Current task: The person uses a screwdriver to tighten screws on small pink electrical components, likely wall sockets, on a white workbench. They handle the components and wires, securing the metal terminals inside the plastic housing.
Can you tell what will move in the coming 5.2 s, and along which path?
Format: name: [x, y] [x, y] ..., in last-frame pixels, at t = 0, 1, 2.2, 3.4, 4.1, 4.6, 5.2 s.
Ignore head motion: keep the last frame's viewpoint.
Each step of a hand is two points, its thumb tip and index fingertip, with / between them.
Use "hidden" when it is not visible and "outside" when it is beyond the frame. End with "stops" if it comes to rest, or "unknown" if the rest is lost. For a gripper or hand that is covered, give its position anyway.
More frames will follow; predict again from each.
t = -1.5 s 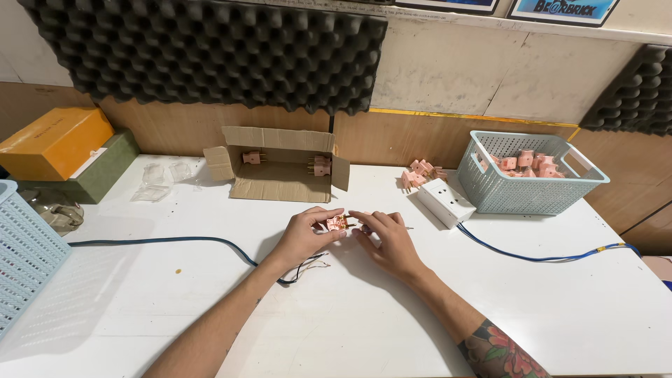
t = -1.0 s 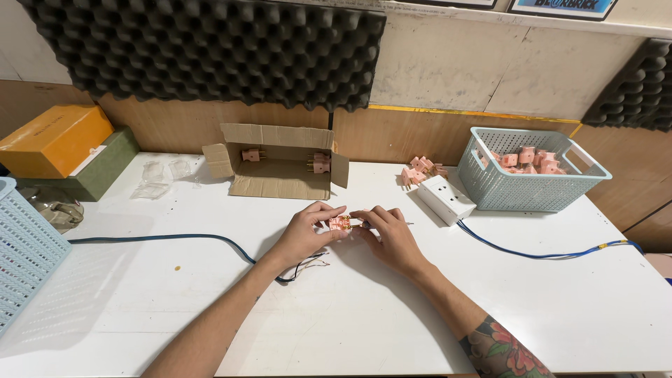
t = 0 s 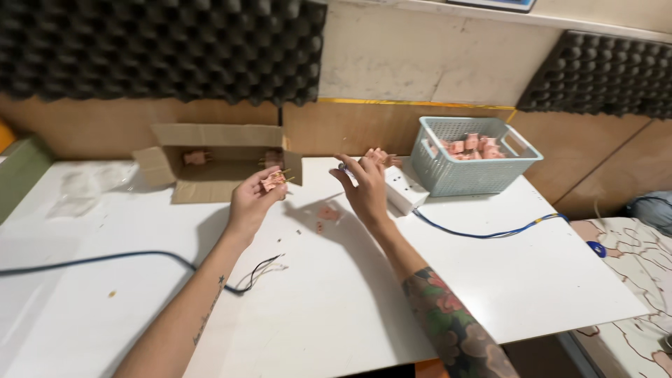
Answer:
open pink plug body: [273, 182] [176, 131] [194, 134] [284, 165] stops
clear-handled screwdriver: [344, 169] [306, 77] [286, 88] [340, 142] [343, 144] [334, 147] [345, 149]
left hand: [287, 188]/[277, 167] [190, 137]/[174, 115] [207, 139]/[193, 122] [277, 160]/[280, 161] [280, 163]/[281, 166] [281, 157]/[284, 160] [290, 170]/[287, 160]
right hand: [333, 170]/[336, 154] [310, 97]/[309, 82] [292, 108]/[291, 91] [342, 155]/[344, 152] [346, 158]/[348, 153] [342, 160]/[341, 159] [354, 158]/[356, 158]

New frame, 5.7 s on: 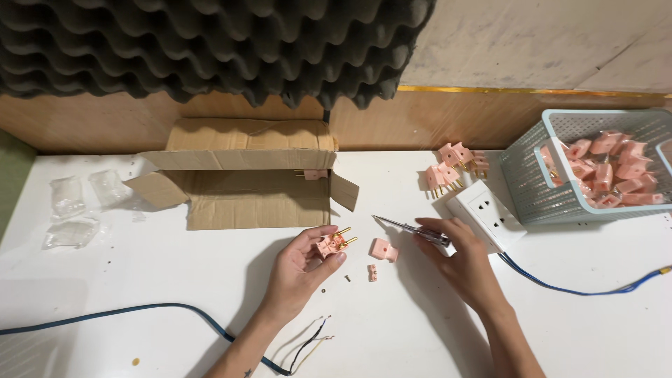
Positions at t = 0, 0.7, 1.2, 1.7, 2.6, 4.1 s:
open pink plug body: [331, 245] [326, 240] [343, 258] [349, 273] [341, 258] [346, 267]
clear-handled screwdriver: [414, 230] [393, 231] [393, 231] [393, 231] [395, 233] [408, 257]
small pink cord clamp: [372, 273] [371, 269] [373, 246] [367, 249] stops
left hand: [341, 256]/[337, 230] [335, 252]/[333, 226] [349, 271]/[351, 245] [355, 289]/[356, 257] [347, 272]/[349, 248] [344, 284]/[343, 254]
right hand: [419, 243]/[416, 224] [375, 281]/[377, 259] [385, 258]/[381, 241] [375, 268]/[362, 258] [412, 238]/[414, 217] [429, 265]/[438, 231]

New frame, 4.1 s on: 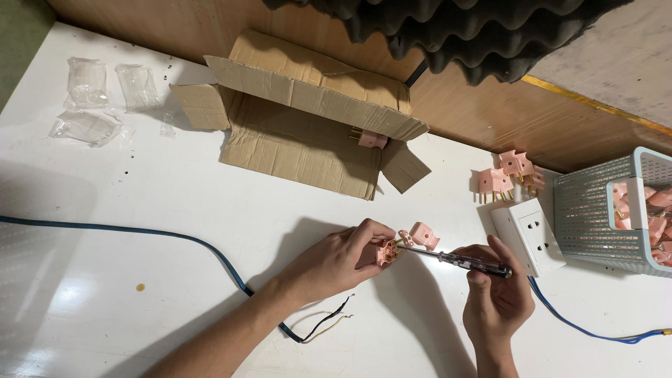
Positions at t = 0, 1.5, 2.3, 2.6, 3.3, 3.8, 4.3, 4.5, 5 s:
clear-handled screwdriver: [455, 259] [449, 257] [450, 258] [476, 264] [459, 264] [456, 264] [454, 265] [454, 263] [502, 233]
right hand: [477, 274]/[492, 241] [489, 274]/[500, 258] [486, 273]/[499, 254] [519, 271]/[531, 265] [500, 274]/[509, 257] [495, 276]/[506, 260] [493, 277]/[512, 270] [499, 278]/[509, 259] [535, 251]/[552, 254]

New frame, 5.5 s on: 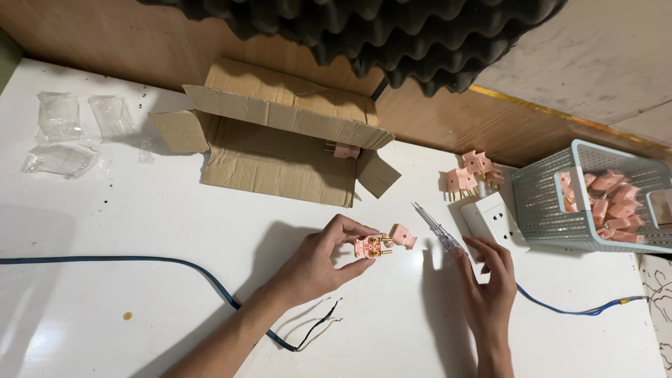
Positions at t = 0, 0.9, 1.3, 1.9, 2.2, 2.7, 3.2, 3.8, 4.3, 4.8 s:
open pink plug body: [368, 247] [372, 262] [373, 264] [381, 277] [380, 277] [381, 276] [381, 277] [383, 278] [384, 276] [374, 278]
brass plug pin: hidden [389, 258] [386, 258] [384, 267] [382, 268] [383, 266] [384, 268] [386, 269] [394, 268] [409, 262]
left hand: [370, 264]/[369, 238] [375, 278]/[376, 254] [371, 281]/[378, 254] [374, 289]/[375, 254] [375, 289]/[380, 254] [374, 286]/[383, 253] [372, 284]/[384, 255] [371, 286]/[385, 256] [370, 282]/[387, 257] [374, 280]/[385, 265]
right hand: [458, 253]/[464, 239] [395, 261]/[388, 250] [395, 262]/[390, 247] [395, 263]/[382, 262] [392, 264]/[378, 262] [398, 264]/[393, 272] [398, 265]/[387, 268] [396, 266]/[383, 271] [400, 264]/[386, 269] [417, 261]/[409, 267]

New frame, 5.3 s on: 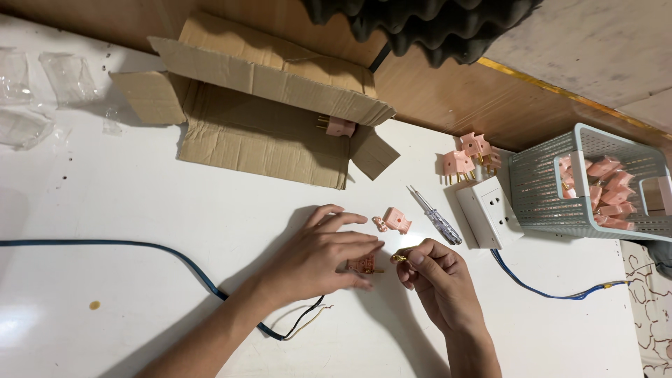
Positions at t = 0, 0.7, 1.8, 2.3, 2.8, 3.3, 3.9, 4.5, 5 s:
dark blue cable with stripped black and white wires: [150, 245] [150, 245] [150, 245] [166, 253] [180, 238] [182, 238] [185, 237] stops
left hand: [372, 287]/[378, 246] [383, 261]/[386, 255] [358, 252]/[321, 266] [360, 277]/[360, 276] [380, 257]/[386, 252] [377, 257]/[382, 251] [381, 261]/[385, 255] [383, 261]/[390, 252] [387, 261]/[388, 259]
right hand: [413, 254]/[413, 265] [397, 258]/[384, 242] [395, 253]/[387, 262] [399, 255]/[390, 266] [405, 254]/[392, 259] [402, 256]/[388, 255] [400, 260]/[384, 257] [399, 262]/[388, 249] [399, 263]/[389, 251]

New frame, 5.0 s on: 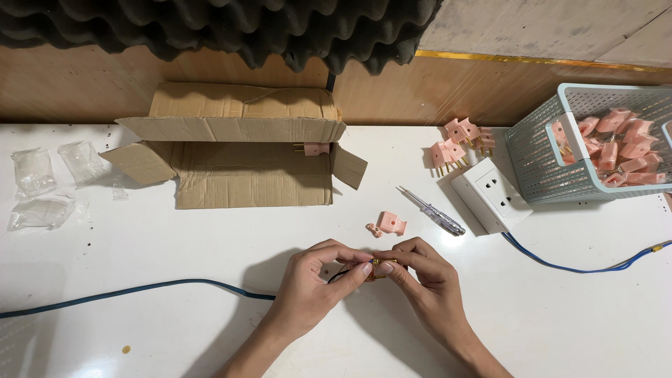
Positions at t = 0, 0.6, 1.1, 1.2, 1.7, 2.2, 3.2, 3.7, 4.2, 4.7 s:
clear-handled screwdriver: [433, 212] [433, 212] [433, 212] [433, 212] [433, 212] [433, 212] [428, 211] [392, 256] [382, 261] [378, 261]
brass plug pin: [382, 261] [385, 259] [387, 258] [386, 259] [382, 261] [381, 262] [353, 230] [333, 219] stops
left hand: [369, 267]/[372, 264] [368, 268]/[368, 232] [366, 268]/[373, 247] [366, 268]/[374, 247] [368, 269]/[378, 254] [368, 267]/[375, 261] [339, 242]/[345, 232] [324, 233]/[326, 223] stops
right hand: [384, 266]/[374, 255] [388, 263]/[381, 262] [387, 262]/[379, 261] [387, 263]/[377, 262] [383, 265]/[374, 263] [386, 264]/[377, 264] [439, 228]/[441, 215] [399, 268]/[405, 255] [393, 272]/[397, 263] [390, 271]/[393, 264]

